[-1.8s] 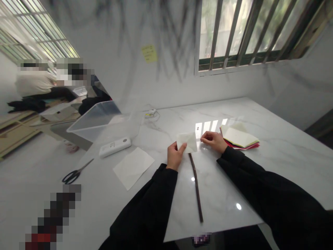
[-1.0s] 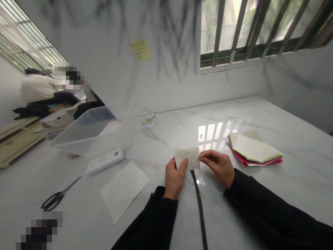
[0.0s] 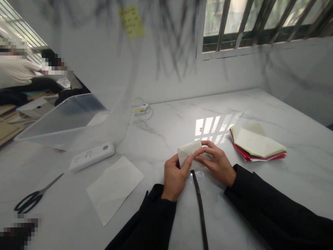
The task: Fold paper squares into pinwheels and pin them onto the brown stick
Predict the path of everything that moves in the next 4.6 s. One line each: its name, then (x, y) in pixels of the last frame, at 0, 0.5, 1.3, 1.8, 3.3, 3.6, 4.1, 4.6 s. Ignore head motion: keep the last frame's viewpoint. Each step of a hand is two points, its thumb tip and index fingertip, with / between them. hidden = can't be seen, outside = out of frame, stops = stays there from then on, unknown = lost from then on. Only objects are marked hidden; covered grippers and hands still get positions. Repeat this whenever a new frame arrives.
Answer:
folded white paper square: (189, 153) (191, 153) (194, 154) (194, 154) (206, 143) (204, 146) (203, 154) (206, 154)
brown stick: (201, 209) (201, 209) (201, 209) (201, 209) (188, 158) (174, 182) (176, 185) (177, 187)
left hand: (194, 156)/(194, 155) (196, 158)/(195, 155) (196, 157)/(194, 155) (197, 157)/(194, 155) (190, 163)/(188, 151) (186, 154)/(185, 151) (192, 166)/(191, 159) (193, 167)/(192, 161)
right hand: (195, 157)/(194, 158) (196, 157)/(196, 158) (197, 158)/(198, 138) (197, 158)/(198, 138) (208, 146)/(203, 141) (205, 149)/(204, 146) (204, 150)/(204, 152) (205, 151)/(204, 151)

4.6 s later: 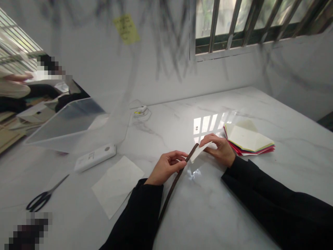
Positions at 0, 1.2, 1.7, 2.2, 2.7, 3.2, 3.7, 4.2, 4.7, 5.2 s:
folded white paper square: (201, 151) (201, 144) (203, 147) (198, 142) (198, 141) (193, 137) stops
brown stick: (175, 183) (181, 202) (180, 207) (178, 199) stops
small metal pin: hidden hidden hidden (199, 142) (200, 142) (193, 138) stops
left hand: (189, 163)/(188, 158) (196, 170)/(193, 158) (195, 177)/(194, 160) (188, 169)/(186, 153) (189, 168)/(187, 153) (185, 164)/(183, 151) stops
right hand: (200, 148)/(200, 148) (203, 146)/(200, 138) (206, 148)/(203, 135) (208, 142)/(207, 129) (208, 146)/(207, 128) (205, 148)/(201, 140) (205, 149)/(200, 146) (201, 158)/(197, 157) (196, 168)/(191, 164) (207, 193)/(198, 188)

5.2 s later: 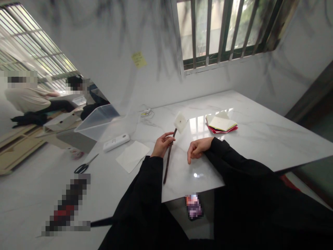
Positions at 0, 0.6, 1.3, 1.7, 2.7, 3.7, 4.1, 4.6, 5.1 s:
right hand: (189, 155)/(185, 156) (189, 142)/(184, 139) (187, 144)/(183, 145) (187, 132)/(188, 132) (196, 125)/(195, 119) (196, 124)/(194, 112) (191, 137)/(190, 140) (194, 126)/(194, 115) (196, 134)/(194, 135)

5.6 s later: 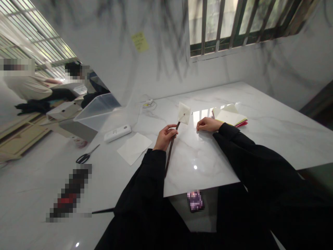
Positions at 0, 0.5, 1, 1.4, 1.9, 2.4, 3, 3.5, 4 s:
folded white paper square: (184, 114) (183, 114) (182, 113) (183, 113) (183, 113) (182, 113) (174, 109) (177, 115) (175, 119)
brown stick: (170, 149) (170, 148) (170, 147) (170, 147) (170, 147) (169, 147) (184, 147) (186, 153) (187, 157)
small metal pin: (184, 114) (184, 114) (183, 113) (183, 113) (184, 113) (183, 113) (174, 109) (177, 114) (175, 118)
left hand: (178, 131)/(177, 127) (177, 130)/(177, 127) (177, 130)/(176, 126) (177, 130)/(176, 126) (177, 130)/(176, 126) (176, 129)/(175, 126) (178, 127)/(177, 124) (174, 118)/(173, 118) (173, 118)/(175, 119)
right hand: (198, 129)/(198, 131) (201, 122)/(203, 112) (190, 143)/(187, 143) (197, 120)/(200, 114) (197, 119)/(203, 110) (197, 144)/(193, 147) (178, 136)/(180, 140) (177, 141)/(180, 146) (177, 145)/(179, 149)

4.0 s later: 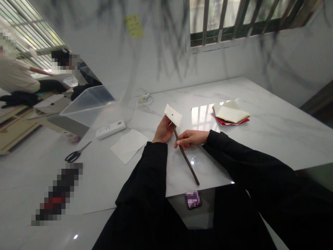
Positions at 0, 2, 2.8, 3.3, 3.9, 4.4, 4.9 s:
small metal pin: (173, 115) (180, 114) hidden hidden hidden hidden hidden
left hand: (171, 114)/(172, 116) (168, 114)/(170, 115) (178, 118)/(177, 117) (181, 119)/(180, 117) stops
right hand: (175, 143)/(176, 147) (184, 115)/(188, 116) (184, 116)/(186, 113) (180, 120)/(180, 117) (181, 120)/(180, 121) (180, 121)/(180, 120) (180, 120)/(182, 119)

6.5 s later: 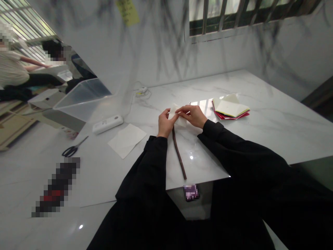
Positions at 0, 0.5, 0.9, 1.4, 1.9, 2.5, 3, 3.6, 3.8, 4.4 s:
left hand: (180, 114)/(177, 110) (181, 115)/(177, 111) (181, 117)/(178, 111) (172, 114)/(167, 108) (169, 115)/(164, 109) (170, 112)/(163, 108) (175, 111)/(175, 111) (174, 114)/(171, 112) (170, 109)/(169, 112) (169, 110)/(167, 112)
right hand: (180, 113)/(176, 113) (181, 116)/(178, 115) (183, 116)/(180, 116) (191, 113)/(186, 113) (192, 114)/(190, 113) (194, 104)/(190, 103) (180, 114)/(180, 104) (186, 111)/(187, 104) (187, 110)/(186, 108) (189, 110)/(180, 102)

